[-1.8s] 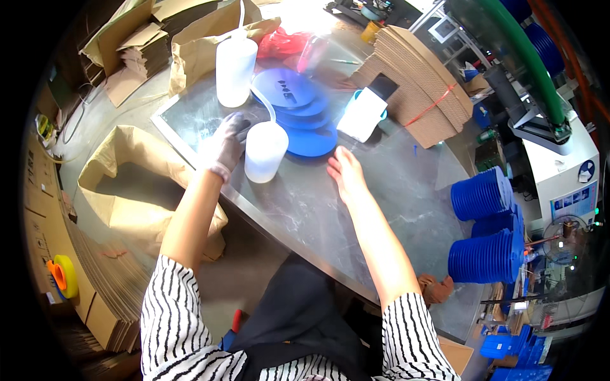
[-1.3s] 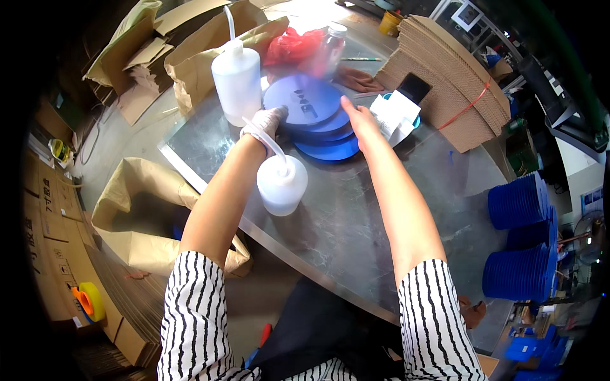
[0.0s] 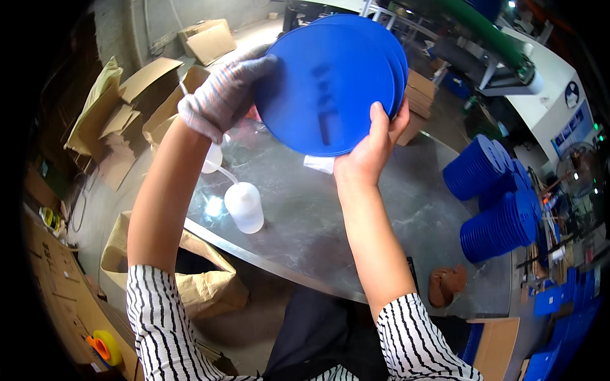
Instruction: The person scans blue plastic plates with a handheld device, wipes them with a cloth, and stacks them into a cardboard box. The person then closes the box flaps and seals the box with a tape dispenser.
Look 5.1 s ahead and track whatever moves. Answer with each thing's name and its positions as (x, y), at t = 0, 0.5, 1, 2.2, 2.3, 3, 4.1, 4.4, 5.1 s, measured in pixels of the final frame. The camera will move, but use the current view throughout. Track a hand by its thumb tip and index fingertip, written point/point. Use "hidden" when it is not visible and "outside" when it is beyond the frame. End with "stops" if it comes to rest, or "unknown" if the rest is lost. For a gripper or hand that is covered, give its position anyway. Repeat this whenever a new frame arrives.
small stack of blue plastic plates: (331, 86) (407, 318) (371, 354) (385, 346) (385, 345) (383, 346) (382, 361) (419, 360) outside
left hand: (279, 60)/(296, 53) (362, 306)/(365, 286) (346, 338)/(347, 322) (357, 333)/(355, 316) (356, 333)/(355, 315) (358, 332)/(357, 314) (352, 337)/(360, 323) (402, 328)/(404, 318) outside
right hand: (381, 106)/(399, 93) (429, 329)/(440, 304) (398, 360)/(398, 353) (395, 348)/(403, 349) (396, 345)/(403, 348) (399, 335)/(403, 345) (386, 369)/(400, 351) (436, 369)/(439, 356) outside

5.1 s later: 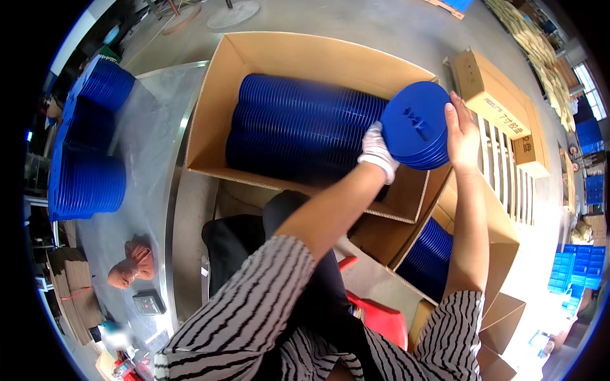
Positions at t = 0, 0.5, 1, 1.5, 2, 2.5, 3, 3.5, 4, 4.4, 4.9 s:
small stack of blue plastic plates: (418, 126) (414, 128) (407, 131) (402, 133) hidden hidden hidden hidden hidden hidden hidden
single blue plastic plate: hidden hidden hidden hidden (416, 131) (448, 129) (325, 206) (278, 260) (405, 206) (447, 205) (417, 181)
left hand: (378, 122)/(392, 117) (389, 143)/(400, 139) (387, 145)/(399, 146) (382, 146)/(397, 155) (396, 151)/(405, 155) (404, 100)/(421, 107) (271, 190)/(287, 175) (229, 252)/(242, 234) (236, 235)/(252, 223) (258, 218)/(265, 213) (244, 227)/(252, 222)
right hand: (446, 105)/(451, 95) (409, 92)/(418, 98) (394, 98)/(401, 100) (388, 94)/(397, 98) (408, 96)/(416, 97) (495, 136)/(481, 125) (391, 197)/(364, 188) (331, 241)/(304, 242) (452, 215)/(433, 197) (459, 208)/(453, 208) (419, 174)/(414, 176)

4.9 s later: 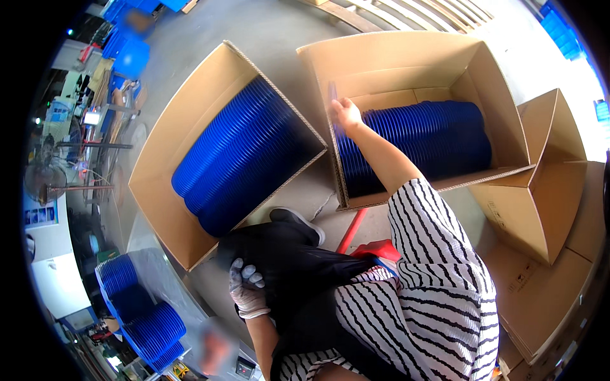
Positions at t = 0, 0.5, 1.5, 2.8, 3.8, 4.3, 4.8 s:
left hand: (232, 271)/(237, 262) (233, 277)/(240, 266) (239, 279)/(249, 268) (242, 268)/(251, 257) (209, 227)/(222, 220) (242, 220)/(239, 212) (255, 213)/(252, 206)
right hand: (329, 100)/(330, 104) (328, 105)/(329, 107) (350, 95)/(351, 96) (340, 120)/(339, 130) (263, 117)/(266, 107) (334, 129)/(329, 123) (332, 125)/(333, 123)

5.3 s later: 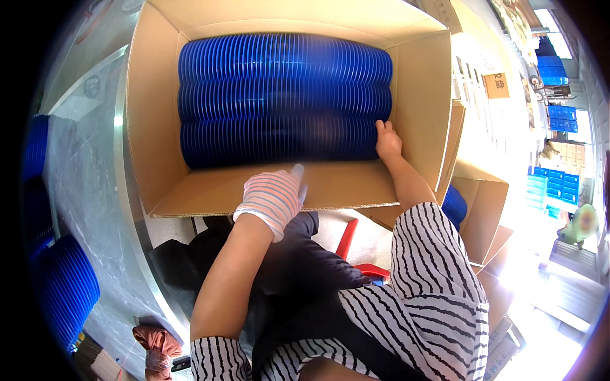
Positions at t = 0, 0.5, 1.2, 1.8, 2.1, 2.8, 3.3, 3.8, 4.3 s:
left hand: (300, 187)/(290, 177) (302, 188)/(295, 170) (305, 190)/(299, 171) stops
right hand: (382, 136)/(380, 128) (378, 134)/(378, 130) (371, 136)/(372, 132) (366, 135)/(366, 132) (363, 136)/(362, 130) (358, 137)/(354, 131) (352, 132)/(355, 130) (349, 130)/(347, 126) (343, 130)/(340, 126)

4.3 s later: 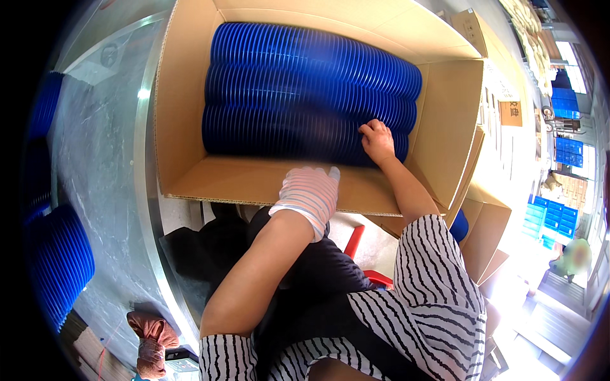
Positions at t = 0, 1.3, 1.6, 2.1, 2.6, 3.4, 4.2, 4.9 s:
left hand: (331, 191)/(327, 172) (330, 194)/(328, 177) (330, 217)/(326, 178) (326, 204)/(326, 181) (324, 198)/(325, 183) (325, 200)/(326, 181) (328, 200)/(329, 181) (331, 217)/(330, 181)
right hand: (364, 136)/(362, 131) (349, 133)/(347, 130) (342, 133)/(345, 129) (338, 133)/(338, 128) (330, 130)/(330, 127) (318, 129)/(318, 125) (308, 130)/(306, 125) (301, 126)/(298, 122)

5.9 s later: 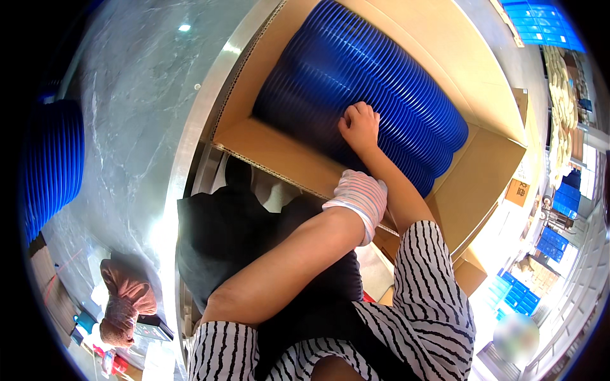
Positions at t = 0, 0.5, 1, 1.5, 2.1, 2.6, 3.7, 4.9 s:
left hand: (360, 218)/(369, 188) (359, 216)/(363, 199) (358, 218)/(360, 203) (355, 218)/(358, 203) (351, 215)/(355, 200) (358, 218)/(353, 189) (363, 222)/(346, 181) (349, 208)/(336, 171)
right hand: (345, 120)/(347, 118) (339, 115)/(341, 114) (334, 112)/(335, 109) (327, 112)/(328, 106) (321, 107)/(322, 100) (314, 102)/(317, 98) (302, 98)/(302, 93) (290, 90)/(288, 83)

